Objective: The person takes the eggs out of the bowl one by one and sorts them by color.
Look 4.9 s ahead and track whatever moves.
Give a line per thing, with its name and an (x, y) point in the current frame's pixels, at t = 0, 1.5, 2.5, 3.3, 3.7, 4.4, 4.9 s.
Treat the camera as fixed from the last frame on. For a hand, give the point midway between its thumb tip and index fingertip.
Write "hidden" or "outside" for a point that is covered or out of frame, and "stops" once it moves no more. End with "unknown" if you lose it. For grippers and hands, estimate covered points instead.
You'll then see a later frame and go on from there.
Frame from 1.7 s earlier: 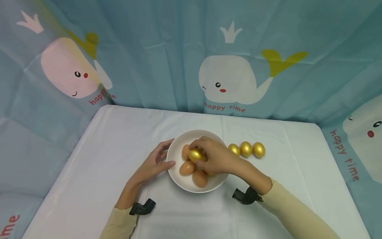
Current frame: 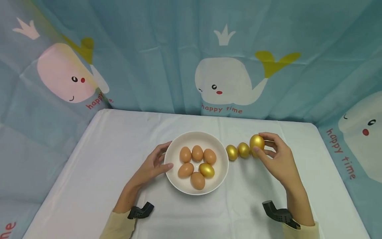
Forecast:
golden egg: (257, 143) (269, 149) (266, 150) stops
right hand: (254, 142) (267, 146) (263, 148) (265, 146) (267, 146) (252, 143) (230, 145)

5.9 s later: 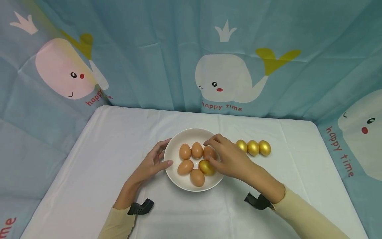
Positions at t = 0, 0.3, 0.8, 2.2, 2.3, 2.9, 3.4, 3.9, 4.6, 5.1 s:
golden egg: (207, 167) (207, 167) (205, 167) (204, 170) (204, 169) (212, 158) (226, 147) (254, 142) (274, 142) (278, 145)
right hand: (202, 153) (199, 158) (195, 164) (198, 173) (199, 172) (207, 160) (222, 149) (252, 142) (272, 140) (277, 142)

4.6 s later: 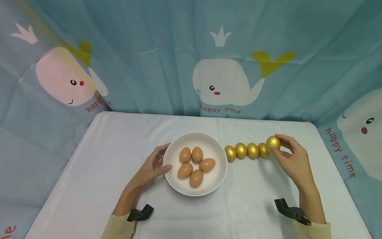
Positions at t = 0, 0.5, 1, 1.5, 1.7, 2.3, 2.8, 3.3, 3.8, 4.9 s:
golden egg: (273, 144) (277, 147) (277, 151) stops
right hand: (271, 142) (277, 144) (276, 148) (273, 148) (274, 149) (271, 143) (237, 139) (207, 147) (187, 153) (180, 158)

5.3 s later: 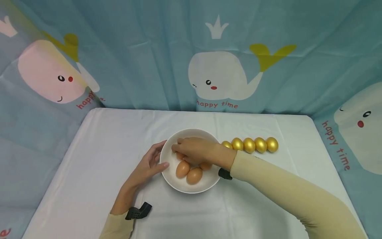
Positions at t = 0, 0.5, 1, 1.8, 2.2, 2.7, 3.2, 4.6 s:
brown egg: (181, 153) (180, 153) (182, 141) (226, 140) (235, 151) (234, 159) (233, 164) (233, 166)
right hand: (174, 156) (175, 157) (177, 144) (222, 140) (232, 150) (230, 158) (228, 163) (228, 163)

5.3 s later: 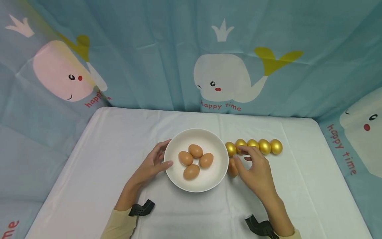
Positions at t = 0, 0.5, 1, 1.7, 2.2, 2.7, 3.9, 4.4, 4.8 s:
right hand: (234, 155) (233, 154) (225, 163) (229, 166) (229, 165) (232, 155) (189, 144) (189, 154) (187, 155)

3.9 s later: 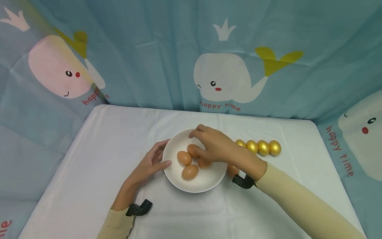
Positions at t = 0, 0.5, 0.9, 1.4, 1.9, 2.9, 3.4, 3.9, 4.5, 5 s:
brown egg: (194, 151) (194, 151) (192, 151) (194, 147) (222, 144) (249, 165) (248, 168) (246, 168) stops
right hand: (188, 144) (188, 154) (185, 155) (187, 151) (215, 145) (245, 164) (242, 166) (241, 167) (242, 166) (241, 158)

